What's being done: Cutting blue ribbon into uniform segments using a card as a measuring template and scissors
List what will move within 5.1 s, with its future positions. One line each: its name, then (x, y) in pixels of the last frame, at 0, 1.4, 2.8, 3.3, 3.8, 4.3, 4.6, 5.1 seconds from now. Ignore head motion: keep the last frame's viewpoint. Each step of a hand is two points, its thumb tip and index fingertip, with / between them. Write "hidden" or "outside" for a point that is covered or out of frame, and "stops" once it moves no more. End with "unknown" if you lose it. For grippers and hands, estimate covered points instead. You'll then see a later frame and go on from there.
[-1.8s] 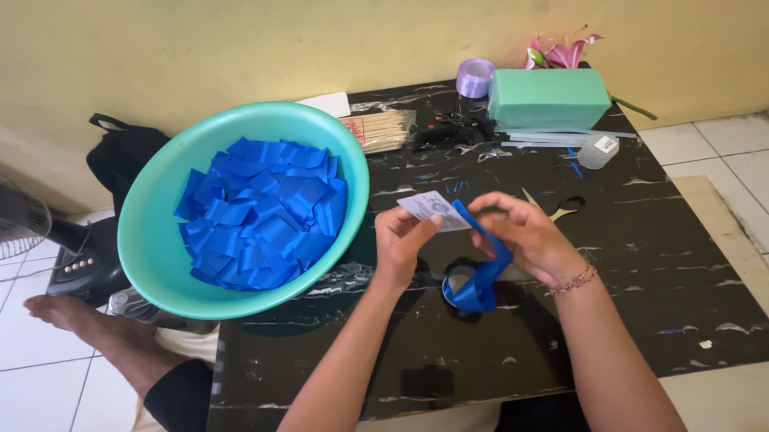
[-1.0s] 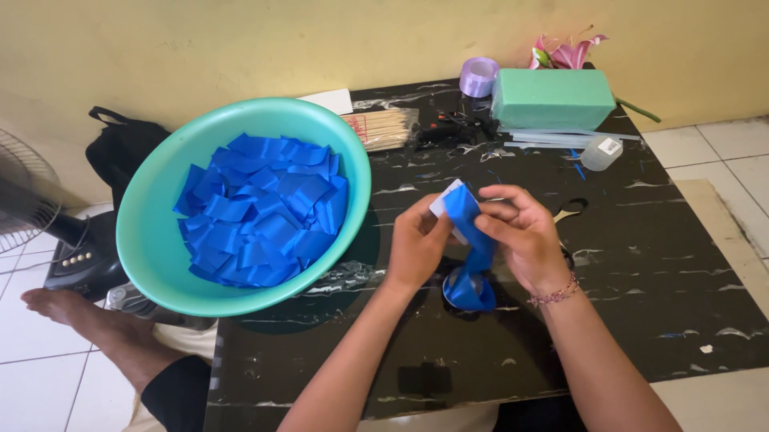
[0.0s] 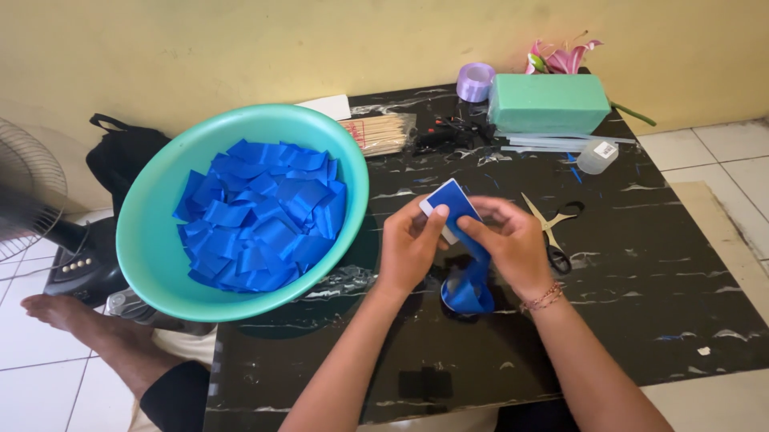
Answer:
white printed card: (446, 212) (447, 214) (428, 203) (428, 202) (424, 198) (421, 194) (423, 195) (435, 225)
blue satin ribbon roll: (473, 258) (470, 261) (456, 252) (453, 251) (447, 246) (447, 241) (447, 241) (445, 252)
left hand: (446, 210)/(447, 197) (451, 210)/(450, 204) (419, 194)/(422, 194) (417, 193)/(425, 194) (411, 188)/(422, 198) (406, 179)/(415, 206) (409, 180)/(421, 205) (425, 199)/(386, 151)
right hand: (458, 221)/(467, 200) (457, 225)/(464, 219) (443, 242)/(448, 247) (446, 245)/(451, 253) (442, 257)/(449, 265) (453, 253)/(457, 275) (453, 252)/(454, 268) (461, 249)/(457, 247)

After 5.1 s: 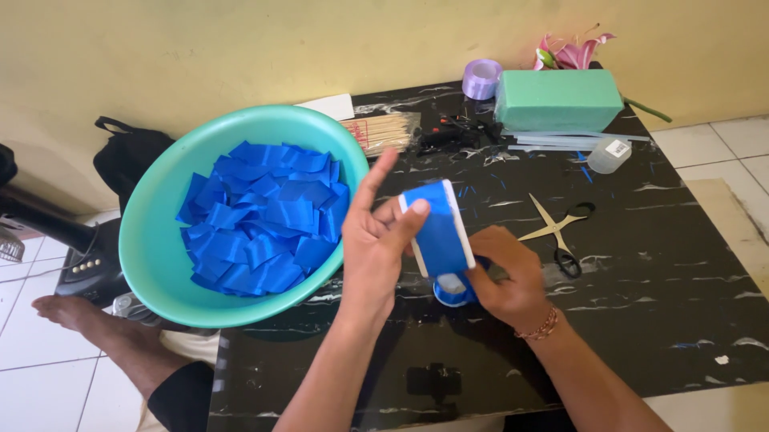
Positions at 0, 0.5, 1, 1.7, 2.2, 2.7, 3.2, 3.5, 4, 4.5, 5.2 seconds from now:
white printed card: (437, 229) (465, 285) (476, 222) (461, 210) (451, 217) (436, 224) (422, 217) (421, 221) stops
blue satin ribbon roll: (448, 258) (465, 285) (469, 254) (472, 247) (465, 254) (458, 260) (451, 259) (449, 261) (449, 261) (448, 256) (457, 262)
black-handled scissors: (560, 229) (560, 229) (560, 229) (560, 229) (560, 229) (560, 229) (560, 229) (558, 240) (571, 253) (485, 325) (441, 281)
left hand: (425, 205)/(386, 154) (470, 259)/(465, 199) (430, 217)/(446, 212) (449, 230)/(447, 226) (465, 233)/(453, 225) (454, 231)/(446, 234) (437, 234)/(434, 235) (437, 239)/(435, 239) (439, 242)/(437, 240) (439, 234)/(437, 238) (436, 237)/(436, 242)
right hand: (465, 254)/(461, 251) (475, 256)/(494, 236) (480, 234)/(482, 234) (470, 233)/(473, 233) (466, 242)/(467, 246) (457, 251)/(461, 252) (567, 250)/(561, 205) (577, 267)/(579, 226) (595, 282)/(588, 267) (482, 365)/(457, 337) (423, 310)/(418, 278)

